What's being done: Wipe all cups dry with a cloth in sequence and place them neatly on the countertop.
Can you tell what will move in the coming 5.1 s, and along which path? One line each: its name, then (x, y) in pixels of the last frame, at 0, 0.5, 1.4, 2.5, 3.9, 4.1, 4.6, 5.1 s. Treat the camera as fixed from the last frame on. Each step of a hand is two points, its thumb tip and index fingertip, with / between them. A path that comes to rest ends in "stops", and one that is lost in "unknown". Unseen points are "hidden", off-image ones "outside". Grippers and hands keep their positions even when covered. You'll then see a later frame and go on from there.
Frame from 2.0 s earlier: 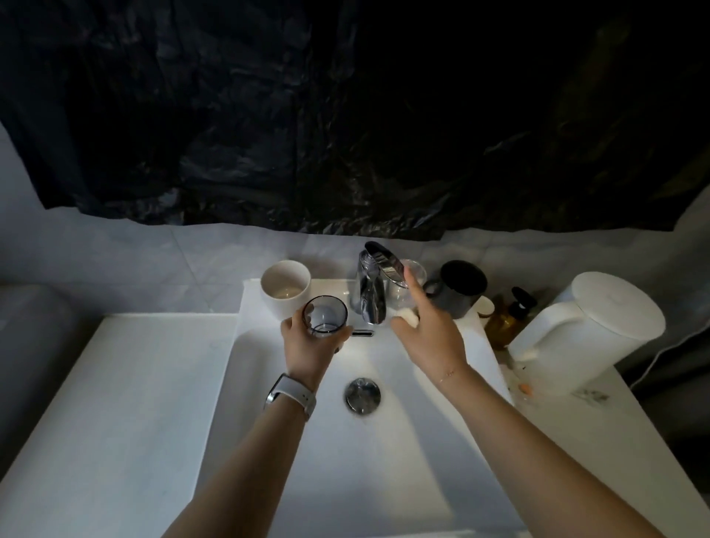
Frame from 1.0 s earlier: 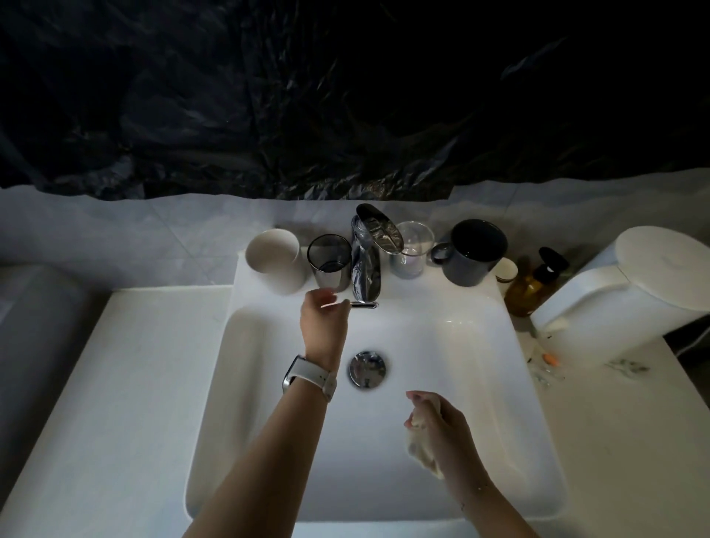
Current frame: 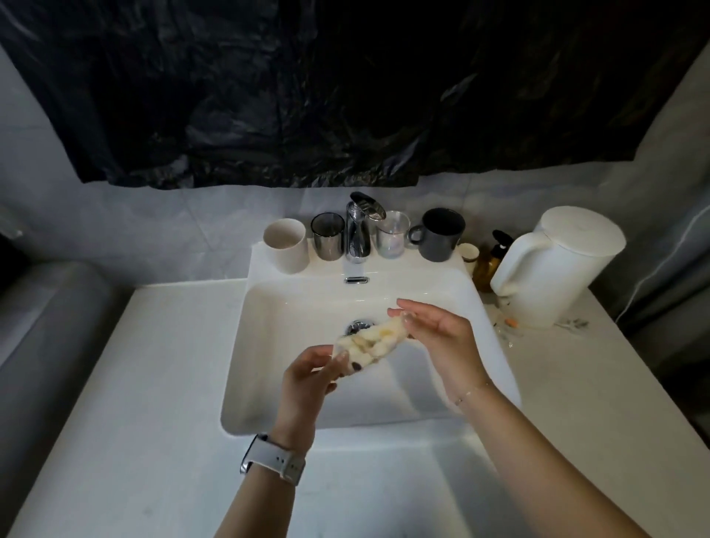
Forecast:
cream polka-dot cloth: (371, 343) (367, 336) (404, 322) (373, 354) (369, 339) (363, 340) (363, 346) (375, 341)
left hand: (344, 355)/(343, 358) (312, 375)/(304, 370) (391, 320)/(384, 327) (350, 334)/(345, 342) (352, 300)/(347, 330) (353, 306)/(341, 330) (359, 321)/(343, 336) (361, 323)/(362, 318)
right hand: (407, 318)/(398, 304) (405, 263)/(396, 249) (456, 291)/(447, 284) (402, 312)/(398, 343) (377, 347)/(389, 356) (369, 364)/(377, 346) (363, 368)/(381, 352) (381, 331)/(381, 336)

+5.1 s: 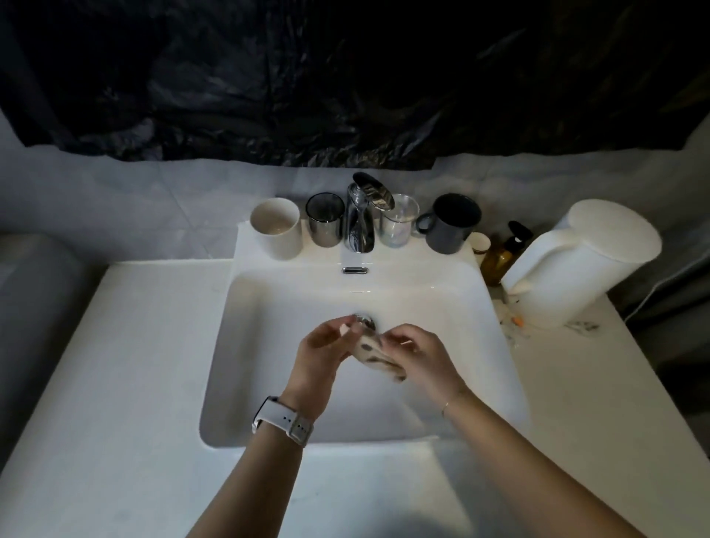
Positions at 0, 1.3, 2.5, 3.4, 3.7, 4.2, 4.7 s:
white ceramic mug: (277, 227) (277, 227) (277, 230) (331, 347) (340, 363) (355, 348) (342, 320)
cream polka-dot cloth: (375, 351) (315, 371) (345, 321) (356, 331) (379, 373) (389, 377) (432, 359)
left hand: (360, 330)/(362, 323) (309, 335)/(313, 344) (295, 257)/(257, 225) (342, 372)/(330, 321) (355, 361)/(326, 336) (362, 326)/(337, 327) (358, 295)/(327, 281)
right hand: (382, 339)/(382, 345) (347, 339)/(366, 362) (365, 285)/(340, 289) (342, 328)/(351, 363) (358, 326)/(350, 350) (397, 324)/(381, 332) (460, 326)/(430, 323)

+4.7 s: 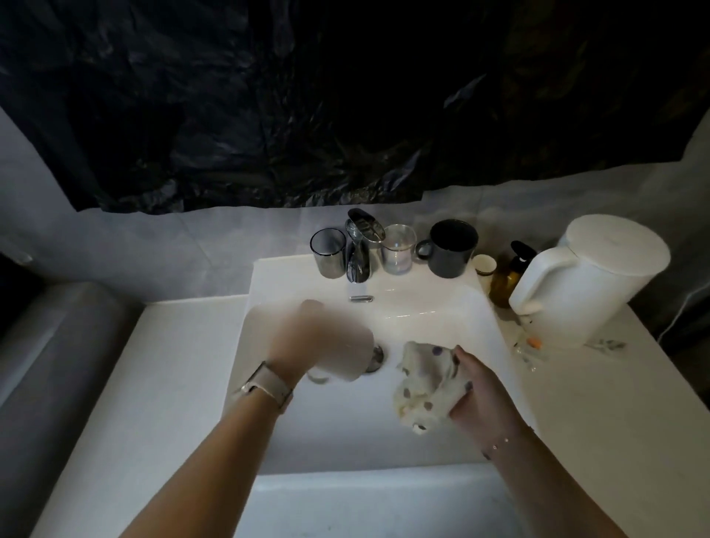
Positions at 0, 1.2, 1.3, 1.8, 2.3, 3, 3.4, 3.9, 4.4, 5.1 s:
white ceramic mug: (342, 347) (350, 377) (359, 378) (383, 374) (366, 382) (377, 388) (362, 397) (379, 405) (385, 401) (369, 390)
cream polka-dot cloth: (430, 384) (387, 399) (397, 398) (390, 413) (375, 413) (389, 418) (386, 441) (389, 452) (375, 452) (404, 396)
left hand: (354, 323)/(327, 311) (355, 346)/(360, 355) (370, 360)/(371, 355) (356, 348)/(375, 361) (345, 338)/(382, 356) (346, 357)/(391, 380) (356, 382)/(365, 389) (348, 370)/(393, 389) (377, 384)/(388, 394) (359, 368)/(365, 382)
right hand: (456, 349)/(427, 347) (366, 364)/(353, 368) (377, 350)/(365, 364) (372, 400)/(367, 398) (353, 423)/(358, 429) (363, 430)/(365, 415) (376, 388)/(362, 392) (378, 439)/(384, 441) (371, 450)/(375, 414) (416, 364)/(415, 393)

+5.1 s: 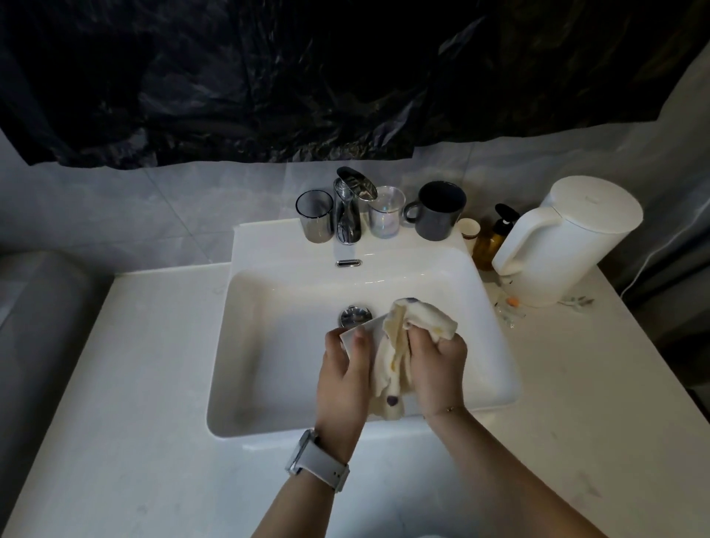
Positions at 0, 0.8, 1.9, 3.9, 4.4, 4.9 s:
white ceramic mug: (369, 344) (349, 347) (392, 362) (387, 335) (373, 338) (357, 342)
cream polka-dot cloth: (402, 349) (379, 321) (430, 330) (421, 341) (409, 330) (395, 317)
left hand: (356, 325)/(362, 339) (317, 323)/(348, 336) (364, 314)/(380, 331) (367, 323)/(391, 339) unknown
right hand: (413, 319)/(412, 346) (386, 325)/(394, 351) (421, 324)/(412, 348) (415, 315)/(405, 325) unknown

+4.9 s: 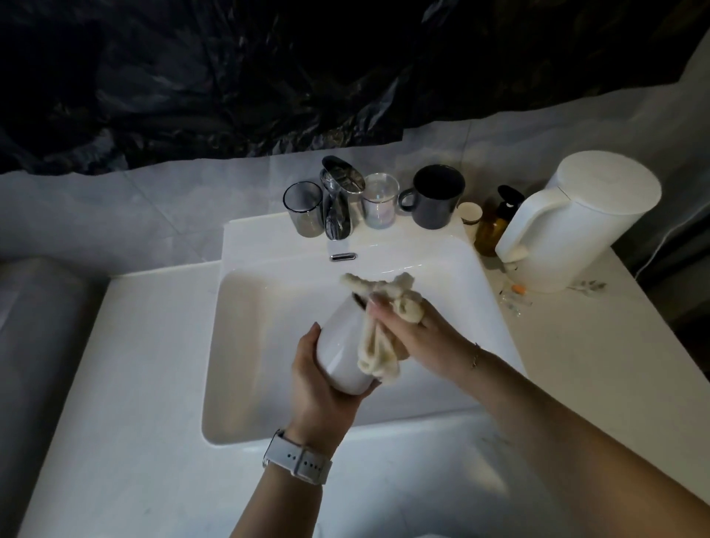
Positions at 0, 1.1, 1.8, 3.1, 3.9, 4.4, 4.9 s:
white ceramic mug: (347, 347) (345, 353) (344, 319) (358, 361) (349, 346) (323, 380) (273, 407)
cream polka-dot cloth: (384, 324) (390, 354) (391, 351) (396, 377) (386, 338) (327, 333) (219, 366)
left hand: (331, 335)/(342, 329) (316, 326)/(329, 327) (303, 299)/(363, 302) (333, 326)/(365, 328) (310, 321)/(352, 321) (285, 346)/(321, 339) (226, 373)/(267, 364)
right hand: (366, 309)/(353, 314) (365, 310)/(358, 325) (343, 351)/(365, 323) (386, 331)/(389, 349) (390, 320)/(373, 324) (319, 338)/(306, 361) (228, 361)/(238, 387)

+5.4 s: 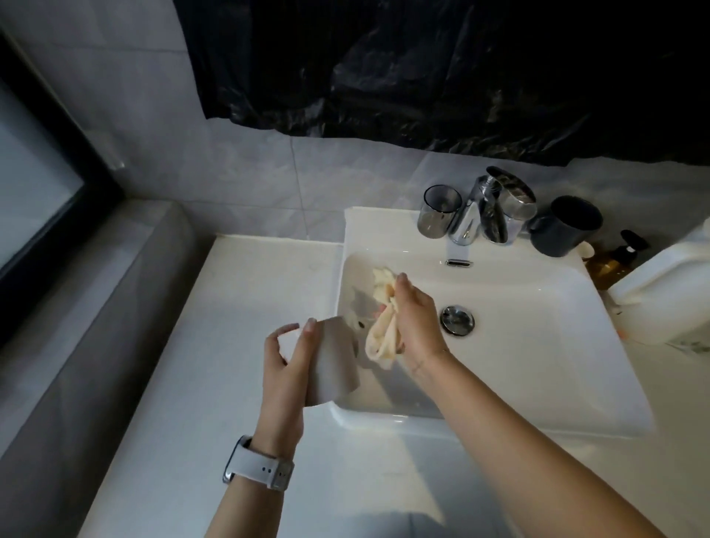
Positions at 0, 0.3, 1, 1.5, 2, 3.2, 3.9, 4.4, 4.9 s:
dark glass cup: (438, 211) (438, 211) (438, 211) (438, 211) (438, 211) (463, 321) (495, 345) (504, 352) (533, 360)
white ceramic mug: (324, 361) (265, 358) (269, 380) stops
cream polka-dot cloth: (384, 321) (397, 345) (410, 359) (503, 341) (558, 295) hidden (569, 374) (530, 379) (546, 382)
left hand: (318, 318)/(304, 321) (282, 346)/(237, 329) (297, 387)/(247, 367) (346, 354)/(317, 323) (440, 265)/(423, 245) (463, 350)/(451, 313) (498, 354)/(475, 334) (487, 325)/(495, 352) (523, 341)/(544, 363)
right hand: (401, 274)/(380, 288) (414, 303)/(395, 316) (427, 323)/(409, 331) (528, 317)/(507, 313) (602, 290)/(567, 276) unknown

